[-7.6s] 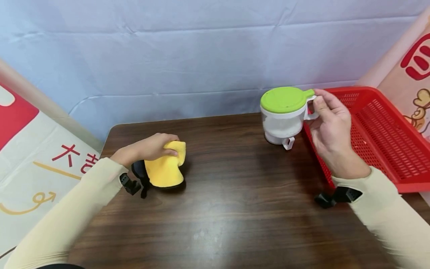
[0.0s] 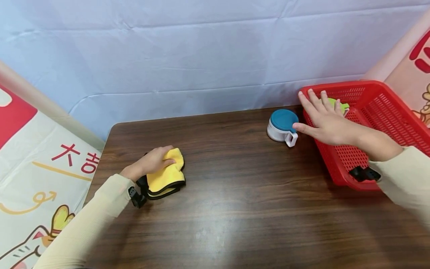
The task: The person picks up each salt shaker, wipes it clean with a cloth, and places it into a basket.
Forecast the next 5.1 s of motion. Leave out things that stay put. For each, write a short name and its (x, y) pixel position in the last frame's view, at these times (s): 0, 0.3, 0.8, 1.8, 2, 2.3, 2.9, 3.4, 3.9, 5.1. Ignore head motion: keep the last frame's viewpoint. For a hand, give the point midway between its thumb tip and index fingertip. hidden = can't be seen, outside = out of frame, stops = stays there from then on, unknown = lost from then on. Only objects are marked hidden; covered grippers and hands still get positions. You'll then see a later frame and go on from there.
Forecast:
right hand: (302, 109) (287, 116) (274, 124) (298, 125) (300, 126) (303, 127) (298, 128) (298, 129) (298, 130) (296, 132)

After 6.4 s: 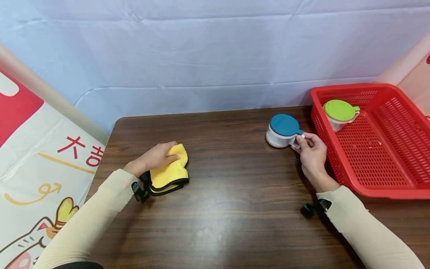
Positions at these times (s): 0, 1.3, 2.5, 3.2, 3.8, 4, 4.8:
yellow cloth with black trim: (169, 172) (169, 171) (175, 166) (200, 166) (234, 166) (239, 164) (244, 156)
blue-lidded salt container: (283, 131) (270, 131) (257, 130) (250, 131) (245, 127) (244, 127) (241, 126)
left hand: (185, 152) (184, 151) (190, 150) (217, 147) (251, 146) (258, 146) (264, 138)
right hand: (302, 134) (292, 134) (281, 130) (274, 130) (270, 132) (269, 133) (268, 136)

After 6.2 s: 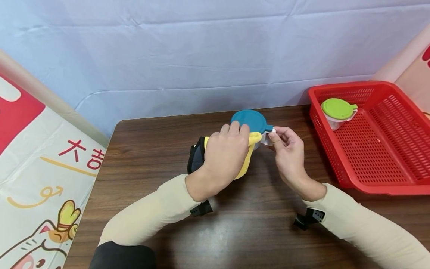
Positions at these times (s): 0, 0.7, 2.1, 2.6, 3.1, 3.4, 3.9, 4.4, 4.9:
yellow cloth with black trim: (233, 155) (220, 153) (212, 146) (208, 145) (202, 155) (203, 161) (226, 171) (248, 163) (250, 157)
blue-lidded salt container: (249, 127) (251, 129) (250, 135) (248, 136) (250, 135) (249, 134) (248, 131) (245, 126) (242, 125)
left hand: (250, 139) (240, 135) (227, 124) (226, 123) (218, 134) (223, 141) (247, 151) (269, 145) (271, 137)

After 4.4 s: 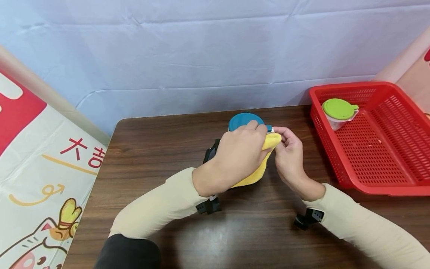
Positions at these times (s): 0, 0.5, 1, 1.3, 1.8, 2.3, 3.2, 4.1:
yellow cloth with black trim: (249, 163) (251, 156) (251, 156) (251, 156) (249, 157) (245, 159) (229, 154) (217, 148)
blue-lidded salt container: (246, 126) (243, 124) (243, 124) (244, 124) (250, 122) (259, 124) (262, 132) (256, 136)
left hand: (269, 145) (272, 137) (271, 134) (271, 134) (271, 137) (265, 139) (244, 132) (235, 126)
right hand: (274, 133) (275, 134) (276, 133) (276, 133) (279, 131) (284, 129) (289, 127) (285, 131)

